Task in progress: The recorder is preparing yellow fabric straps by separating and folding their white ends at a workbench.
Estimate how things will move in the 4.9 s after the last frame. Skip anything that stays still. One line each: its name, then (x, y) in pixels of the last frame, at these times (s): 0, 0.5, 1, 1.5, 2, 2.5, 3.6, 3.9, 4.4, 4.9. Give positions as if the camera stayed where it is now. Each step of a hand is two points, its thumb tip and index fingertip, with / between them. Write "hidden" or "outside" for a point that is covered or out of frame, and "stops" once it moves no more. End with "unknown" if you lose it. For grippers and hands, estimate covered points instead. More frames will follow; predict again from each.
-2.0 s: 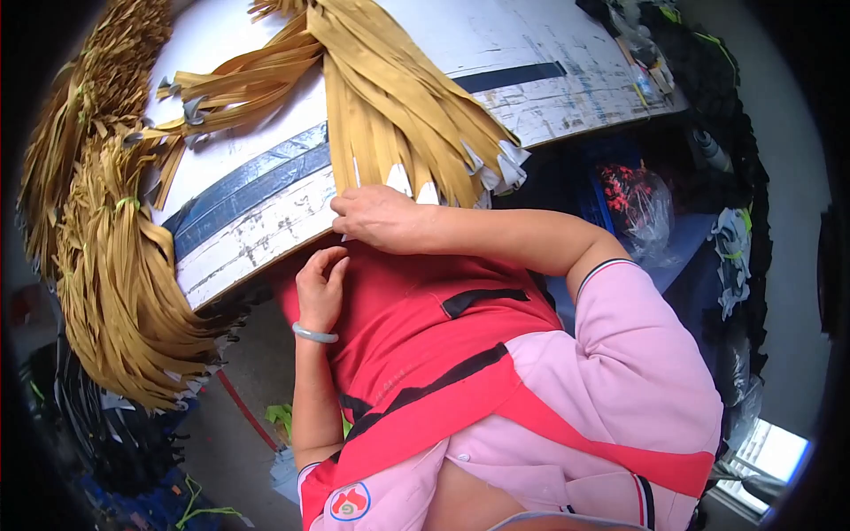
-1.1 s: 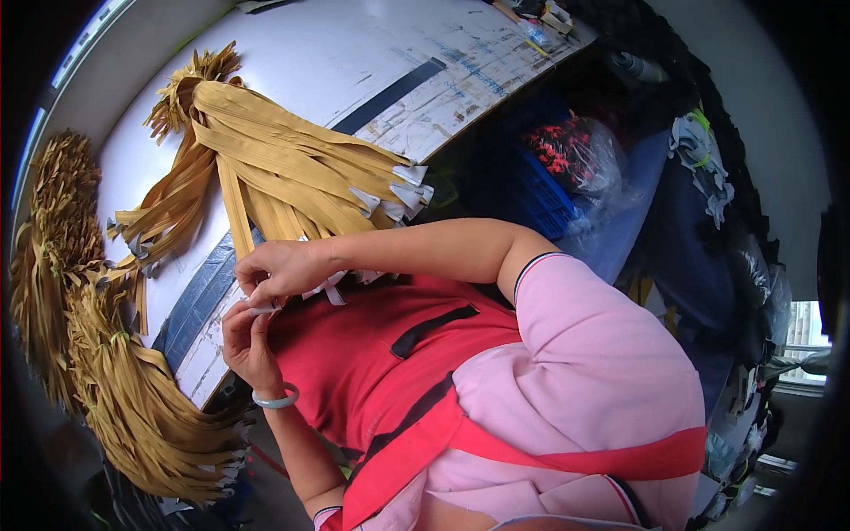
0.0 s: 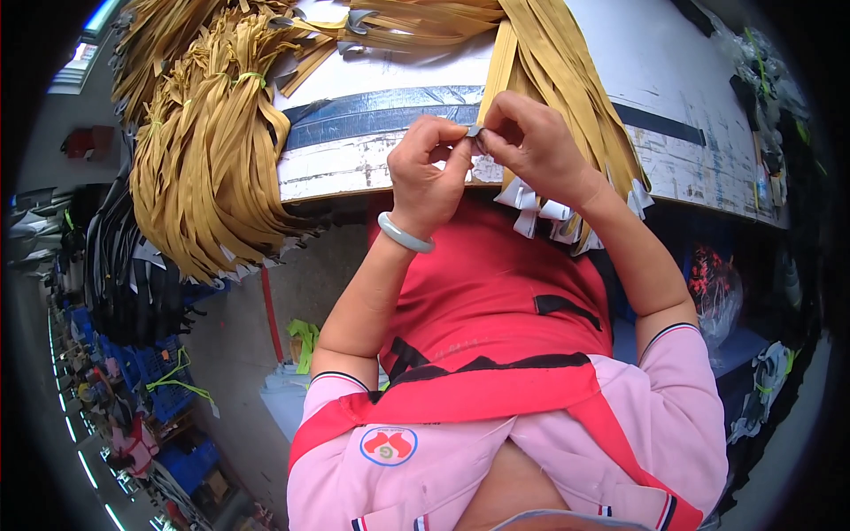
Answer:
yellow fabric strap with white end: (501, 66) (495, 70) (393, 41) hidden hidden hidden hidden hidden hidden hidden
yellow fabric strap with white end: hidden hidden (512, 98) (511, 104) (507, 93) (508, 80) (495, 82) (492, 82) hidden hidden
left hand: (465, 139)/(465, 135) (468, 150)/(470, 143) (274, 121)/(275, 117) (501, 197)/(501, 191) (483, 190)/(483, 164) (489, 168)/(486, 155) (471, 163)/(471, 149) (467, 156)/(459, 156) (489, 174)/(490, 166) (509, 182)/(503, 177)
right hand: (481, 139)/(492, 133) (498, 123)/(494, 128) (601, 126)/(604, 140) (509, 179)/(511, 171) (498, 182)/(496, 173) (496, 150)/(494, 153) (496, 135)/(494, 139) (514, 150)/(522, 164) (526, 147)/(535, 147) (518, 164)/(518, 156)

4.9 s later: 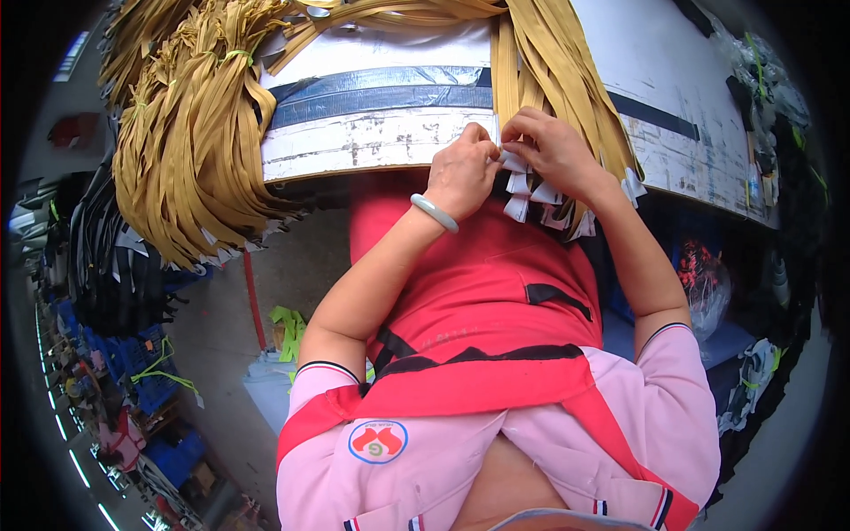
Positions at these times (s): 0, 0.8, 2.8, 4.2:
yellow fabric strap with white end: (505, 69) (498, 49) (498, 38) hidden
left hand: (499, 165)/(492, 160) (481, 123)/(482, 104) (467, 116)/(459, 115) (498, 147)/(509, 133)
right hand: (509, 146)/(509, 138) (492, 111)/(492, 112) (471, 99)/(487, 98) (525, 132)/(519, 120)

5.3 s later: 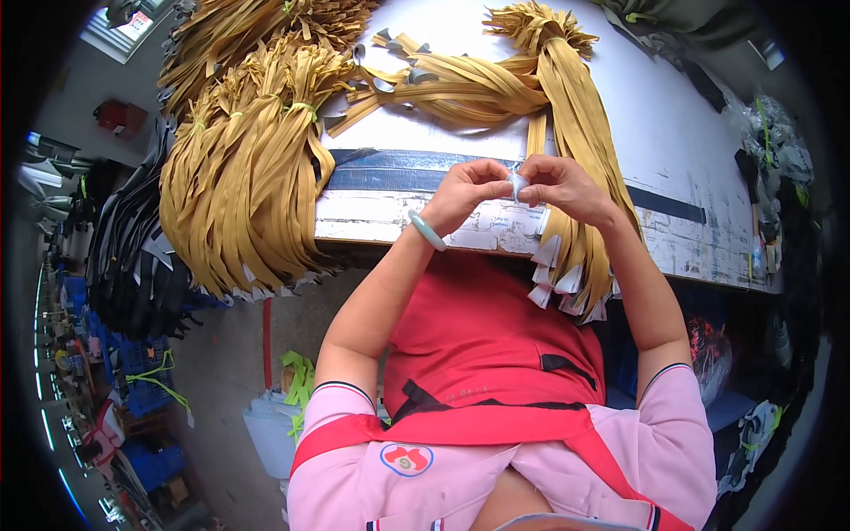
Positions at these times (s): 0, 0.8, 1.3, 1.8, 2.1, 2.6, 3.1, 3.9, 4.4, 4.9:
yellow fabric strap with white end: (537, 130) (537, 134) (521, 141) hidden hidden hidden hidden hidden hidden hidden
yellow fabric strap with white end: hidden hidden hidden (557, 186) (556, 185) (558, 174) (550, 169) (540, 158) (541, 154) (534, 162)
left hand: (510, 190)/(512, 185) (501, 197)/(500, 172) (502, 200)/(496, 199) (507, 254)/(509, 241) (528, 262)/(526, 257) (520, 245)/(520, 243) (518, 226)/(523, 221) (526, 228)/(526, 221) (517, 218)/(514, 218) (498, 206)/(497, 191)
right hand: (521, 198)/(520, 190) (515, 191)/(516, 189) (523, 190)/(529, 200) (552, 222)/(559, 224) (541, 249)/(543, 242) (533, 249)/(541, 235) (535, 224)/(538, 226) (532, 212)/(533, 215) (525, 221)/(535, 218) (517, 208)/(521, 207)

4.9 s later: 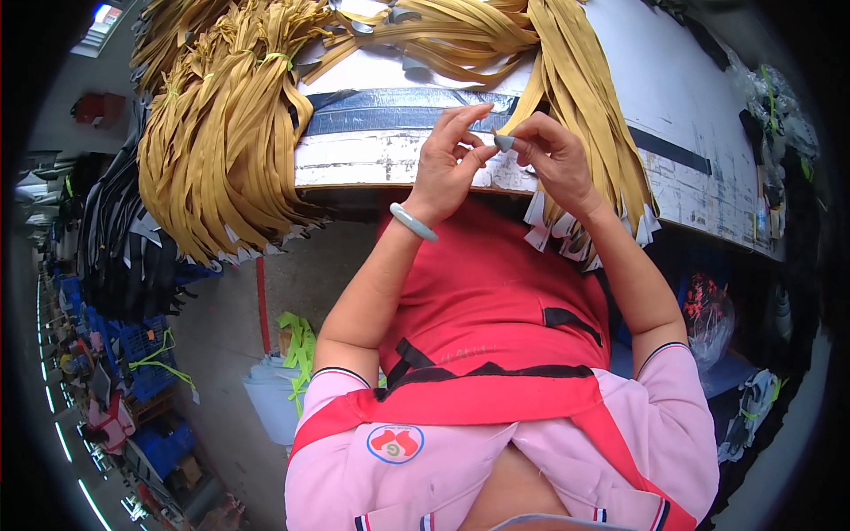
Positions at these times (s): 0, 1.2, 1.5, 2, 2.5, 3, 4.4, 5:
yellow fabric strap with white end: hidden hidden (554, 149) (553, 131) (546, 129) (536, 109) (536, 75) (530, 69)
left hand: (492, 138)/(491, 123) (501, 197)/(505, 189) (538, 228)/(543, 220) (564, 170)/(557, 175) (524, 168)/(525, 170) (520, 199)/(515, 181) (519, 170)/(515, 159) (492, 154)/(487, 155)
right hand: (513, 141)/(517, 140) (557, 158)/(565, 161) (592, 184)/(598, 187) (595, 193)/(596, 189) (567, 198)/(564, 202) (546, 182)/(545, 174) (525, 159)/(532, 154) (509, 136)/(520, 141)

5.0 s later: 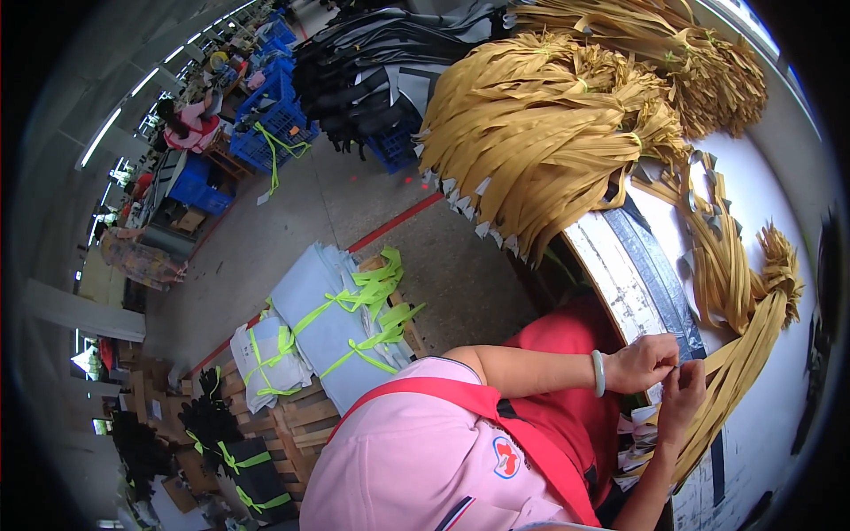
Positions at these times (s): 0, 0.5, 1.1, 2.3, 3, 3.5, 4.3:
yellow fabric strap with white end: (730, 349) (713, 347) hidden hidden hidden hidden hidden
left hand: (668, 367)/(666, 364) (656, 362)/(657, 358) (641, 204)/(645, 193) (647, 385)/(642, 395) (654, 396)/(662, 389) (656, 394)/(660, 388) (655, 387)/(662, 382)
right hand: (679, 365)/(680, 375) (682, 362)/(667, 371) (723, 415)/(708, 421) (646, 410)/(656, 401) (664, 406)/(665, 402) (669, 399)/(666, 399) (672, 392)/(669, 387)

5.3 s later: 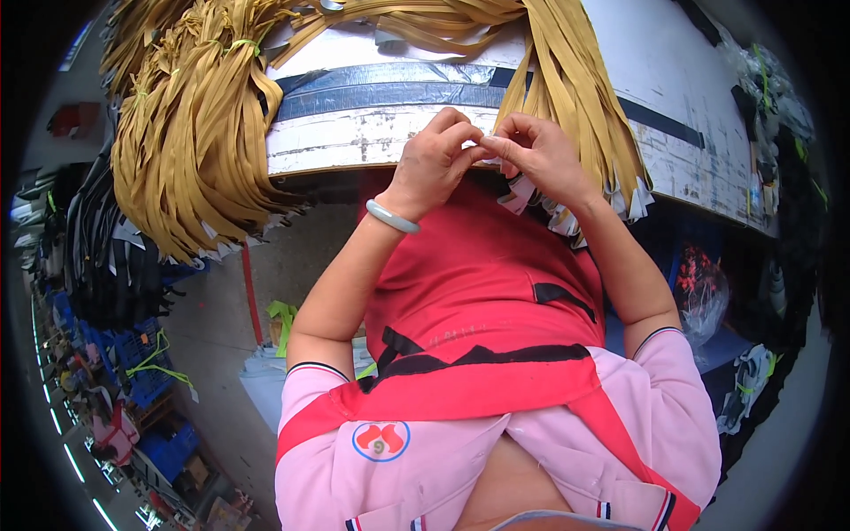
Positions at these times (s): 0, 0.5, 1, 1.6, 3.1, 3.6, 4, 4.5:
yellow fabric strap with white end: hidden (535, 85) (533, 82) (518, 47) (527, 49) (520, 57) (517, 52) hidden
left hand: (482, 148)/(477, 140) (282, 86)/(281, 77) (515, 144)/(528, 137) (493, 105)/(490, 103) (491, 97)/(485, 95) (485, 118)/(489, 108) (501, 113)/(491, 111) (510, 179)/(508, 166)
right hand: (487, 138)/(493, 150) (609, 111)/(608, 127) (541, 134)/(551, 141) (501, 119)/(502, 113) (506, 97)/(511, 94) (504, 113)/(503, 110) (516, 105)/(521, 117) (571, 132)/(573, 143)

